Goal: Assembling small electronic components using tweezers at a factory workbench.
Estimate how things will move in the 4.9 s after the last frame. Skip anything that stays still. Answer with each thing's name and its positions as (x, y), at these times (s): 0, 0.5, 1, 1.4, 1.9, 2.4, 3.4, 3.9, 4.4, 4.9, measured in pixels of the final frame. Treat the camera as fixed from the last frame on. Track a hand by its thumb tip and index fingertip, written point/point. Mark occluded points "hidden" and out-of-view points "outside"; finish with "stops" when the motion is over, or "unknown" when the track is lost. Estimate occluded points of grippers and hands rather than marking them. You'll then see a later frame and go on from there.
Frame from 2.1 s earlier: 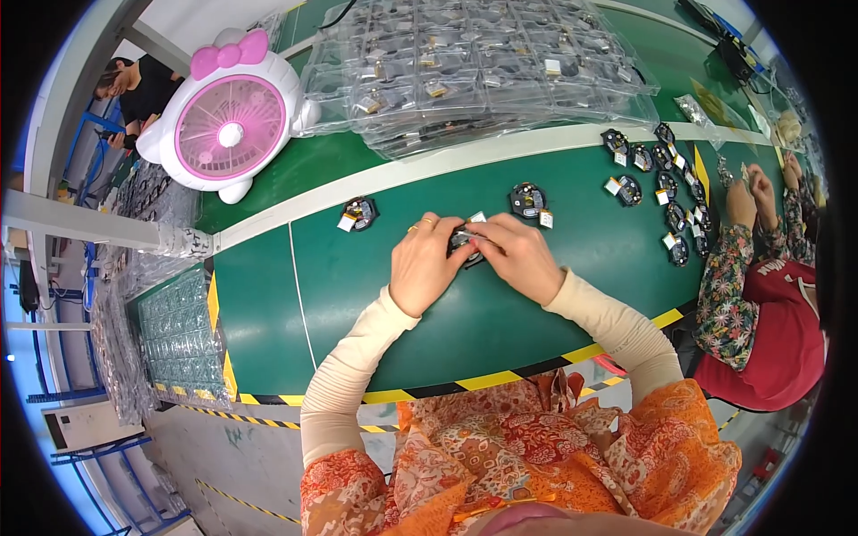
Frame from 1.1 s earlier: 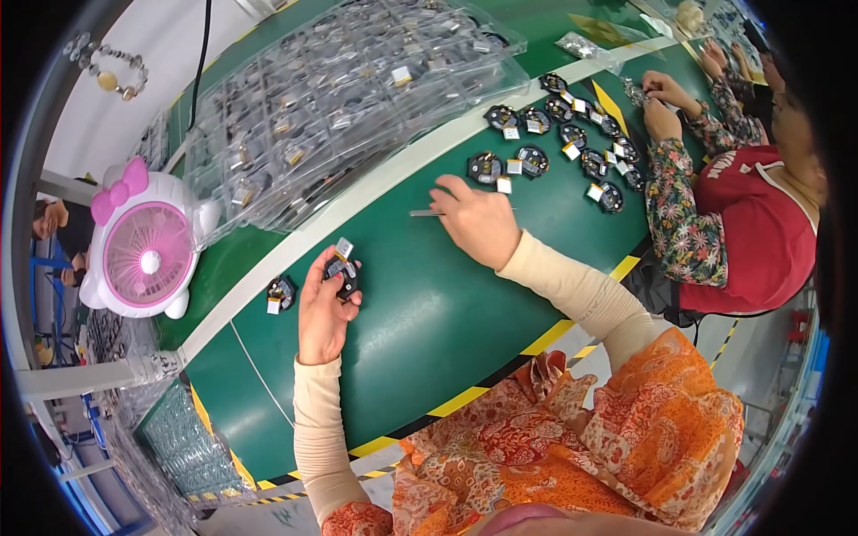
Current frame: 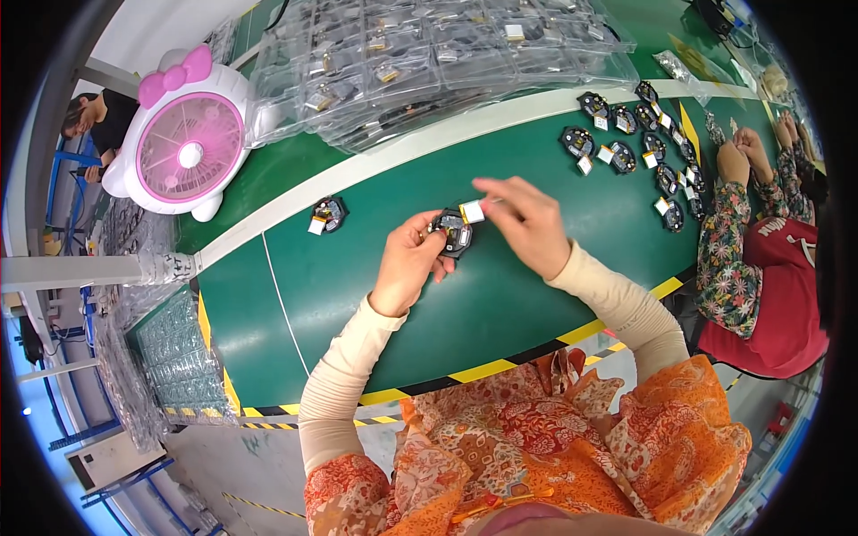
black round electronic module with silver battery: (450, 234) (435, 222) (435, 221) (431, 220) (428, 219) (431, 220) stops
metal tweezers: (499, 202) (536, 212) (488, 210) (486, 216) (478, 233) (486, 214) (487, 206) stops
left hand: (443, 231)/(451, 214) (426, 221)/(434, 208) (428, 221)/(432, 209) (423, 217)/(429, 209) (421, 217)/(426, 208) (424, 219)/(428, 208) (427, 219)/(426, 204) stops
right hand: (494, 201)/(481, 189) (551, 165)/(504, 195) (481, 207)/(464, 202) (480, 218)/(464, 209) (475, 236)/(461, 221) (485, 207)/(465, 206) (487, 204)/(472, 194) stops

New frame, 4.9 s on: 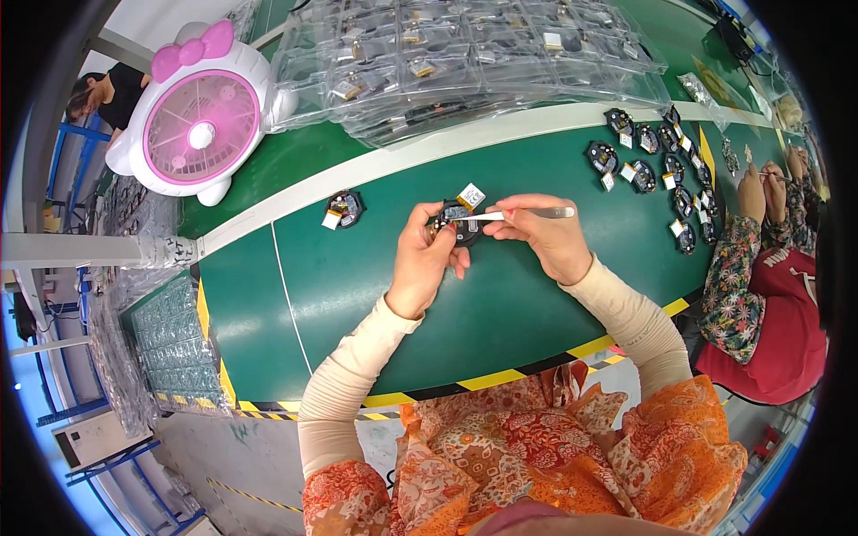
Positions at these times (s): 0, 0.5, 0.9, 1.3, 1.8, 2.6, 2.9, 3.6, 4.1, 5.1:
black round electronic module with silver battery: (456, 224) (453, 223) (452, 218) (452, 220) (460, 215) (471, 244) (479, 242) (471, 240) (473, 244) (477, 251)
metal tweezers: (516, 214) (513, 216) (523, 201) (483, 269) (481, 272) (524, 203) (519, 211) (511, 226) (523, 224) (526, 228)
left hand: (452, 225)/(450, 209) (451, 225)/(448, 210) (446, 217)/(450, 203) (435, 207)/(456, 209) (435, 205)/(463, 205) (465, 253)/(471, 227) (467, 242)/(467, 215) (465, 235)/(461, 228) (469, 240)/(464, 236) (466, 247)/(465, 243)
right hand: (515, 210)/(498, 203) (512, 211)/(496, 207) (527, 199)/(515, 175) (480, 266)/(466, 274) (473, 266)/(476, 286) (507, 215)/(502, 199) (503, 220)/(491, 215) (492, 240)/(482, 223) (499, 239)/(488, 227) (501, 247)/(489, 231)

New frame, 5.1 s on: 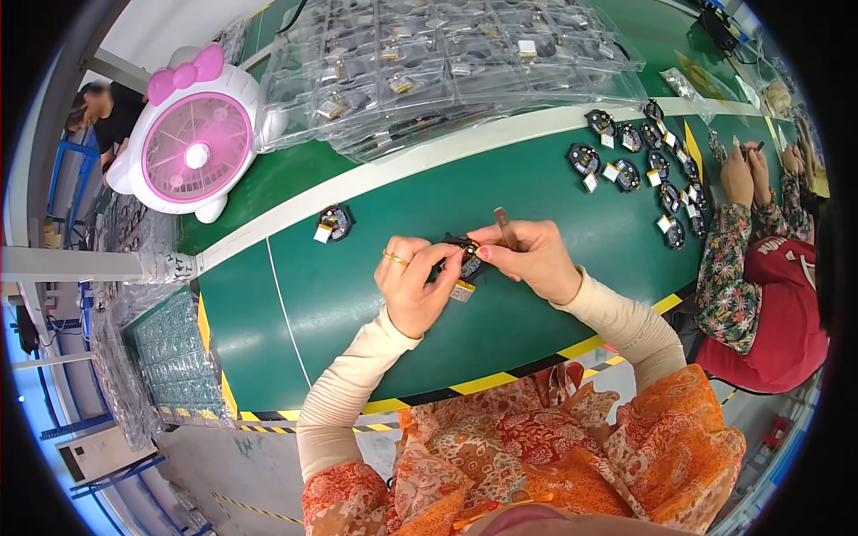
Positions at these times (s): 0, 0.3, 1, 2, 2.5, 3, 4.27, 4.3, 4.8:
black round electronic module with silver battery: (461, 259) (462, 262) (479, 274) (515, 203) (620, 144) hidden hidden hidden hidden
black round electronic module with silver battery: (335, 222) (335, 222) (335, 222) (335, 222) (335, 222) (333, 220) (451, 256) (447, 256) (440, 248)
metal tweezers: (508, 233) (508, 234) (501, 231) (494, 324) (532, 310) (513, 326) hidden hidden (490, 240)
left hand: (451, 255)/(448, 251) (456, 253)/(443, 240) (470, 271)/(459, 246) (515, 231)/(512, 175) (627, 166)/(625, 120) (345, 214)/(309, 202) (441, 258)/(455, 237) (438, 258)/(453, 236) (430, 251)/(442, 232)
right hand: (485, 253)/(472, 239) (485, 254)/(473, 237) (487, 248)/(481, 252) (483, 304)/(474, 299) (515, 288)/(511, 272) (493, 316)/(482, 294) (506, 216)/(489, 210) (515, 205)/(493, 206) (489, 239)/(475, 231)

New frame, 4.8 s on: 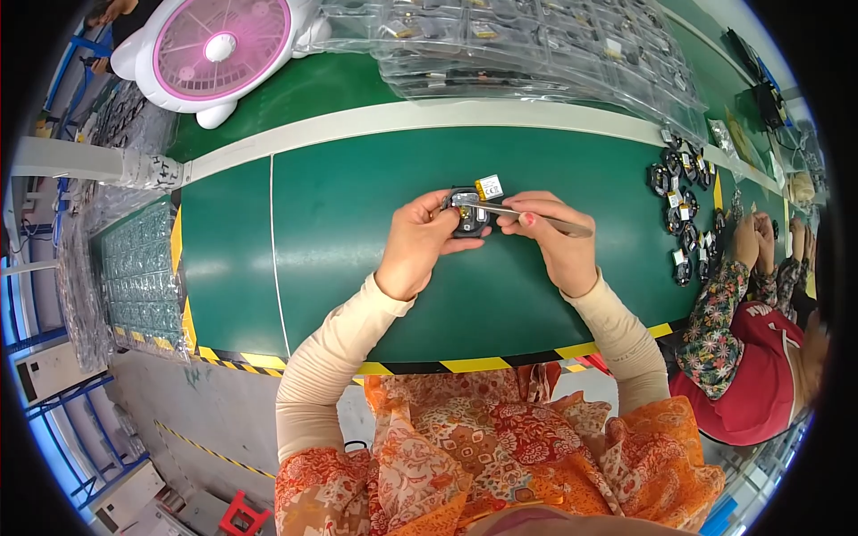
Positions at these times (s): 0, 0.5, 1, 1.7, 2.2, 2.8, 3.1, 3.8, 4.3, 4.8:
metal tweezers: (528, 217) (523, 215) (521, 234) (524, 211) stops
right hand: (528, 217)/(515, 204) (525, 210)/(509, 201) (514, 234)/(503, 218) (528, 207)/(507, 200) (530, 206)/(513, 194) stops

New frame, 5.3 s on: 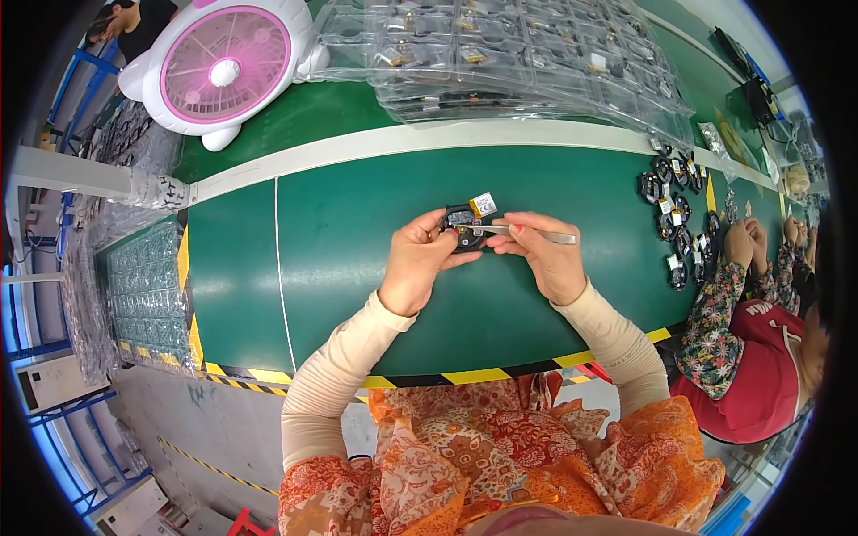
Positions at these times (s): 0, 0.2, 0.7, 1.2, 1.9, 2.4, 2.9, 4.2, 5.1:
black round electronic module with silver battery: (464, 229) (464, 228) (462, 225) (461, 221) (469, 224) (465, 220) (478, 243) (474, 250) (489, 274)
metal tweezers: (517, 232) (518, 232) (532, 225) (546, 218) (485, 278) (488, 271) (515, 232) (521, 253) (524, 239)

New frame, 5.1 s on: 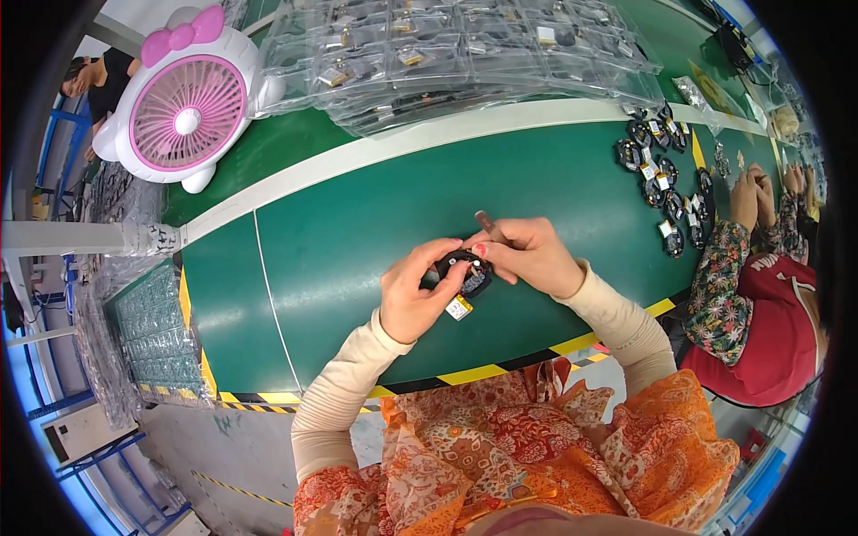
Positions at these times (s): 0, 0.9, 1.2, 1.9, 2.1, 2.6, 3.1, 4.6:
black round electronic module with silver battery: (465, 273) (547, 180) hidden hidden hidden hidden hidden hidden
metal tweezers: (495, 233) (579, 142) (567, 145) hidden hidden hidden hidden (463, 312)
empty clear plastic tray: (464, 35) (464, 35) (464, 35) (448, 24) (445, 72) (278, 239) (203, 317) (155, 348)
left hand: (458, 268)/(450, 240) (431, 238)/(429, 209) (425, 233)/(429, 211) (296, 116)/(298, 103) (288, 197)/(291, 173) (227, 401)/(218, 382) (155, 413)/(155, 407) (202, 365)/(181, 356)
right hand: (482, 248)/(469, 248) (574, 152)/(578, 144) (564, 152)/(568, 143) (657, 96)/(641, 81) (690, 167)/(680, 135) (518, 316)/(495, 263) (470, 317)/(449, 304) (464, 304)/(450, 300)

